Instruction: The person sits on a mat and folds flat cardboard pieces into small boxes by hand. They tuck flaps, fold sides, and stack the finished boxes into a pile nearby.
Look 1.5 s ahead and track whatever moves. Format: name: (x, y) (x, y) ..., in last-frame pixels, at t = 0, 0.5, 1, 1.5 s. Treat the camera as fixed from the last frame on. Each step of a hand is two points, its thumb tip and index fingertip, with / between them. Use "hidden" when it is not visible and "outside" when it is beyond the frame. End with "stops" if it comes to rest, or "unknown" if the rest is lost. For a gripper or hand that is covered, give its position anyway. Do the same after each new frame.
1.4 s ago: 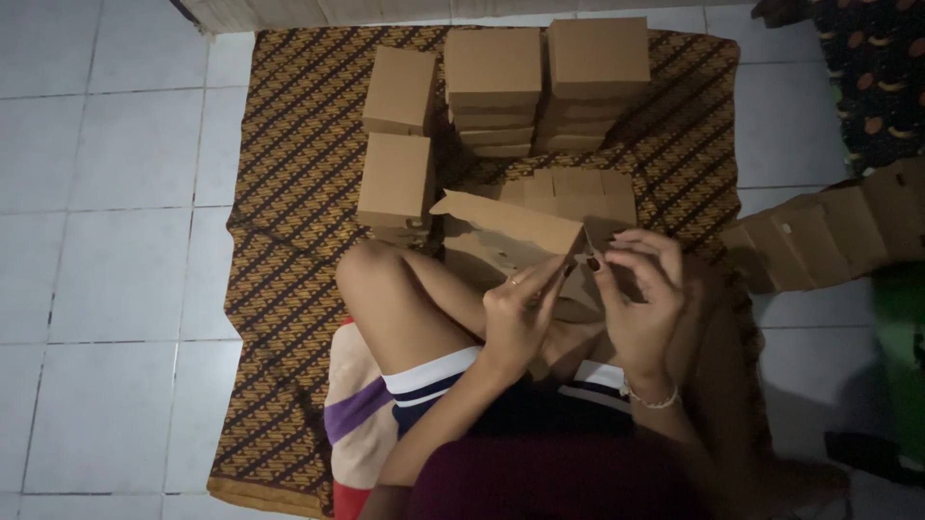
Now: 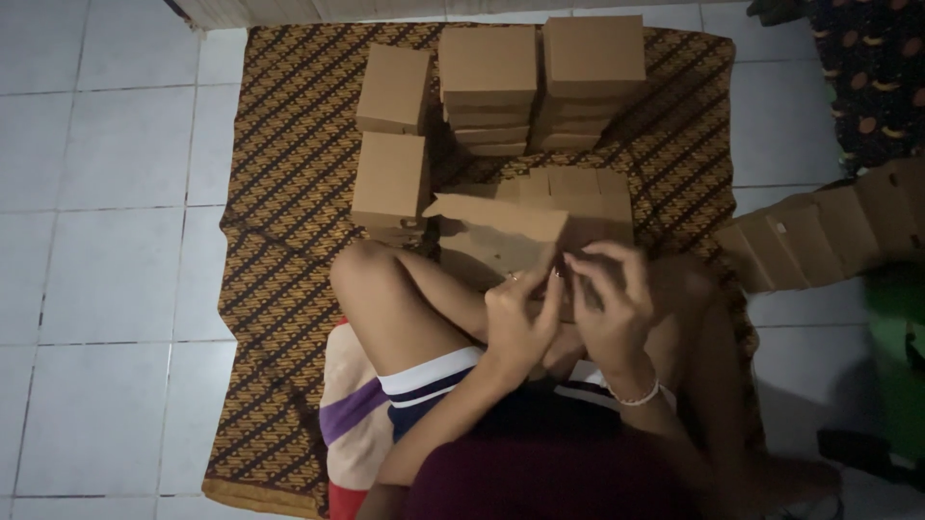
flat brown cardboard box blank: (517, 238) (533, 221) (559, 237) (536, 260)
left hand: (560, 274)/(559, 251) (561, 267)/(564, 240) (472, 228)/(462, 205) (516, 235)/(516, 222)
right hand: (570, 262)/(569, 263) (576, 263)/(605, 229) (625, 265)/(682, 208) (685, 253)/(692, 198)

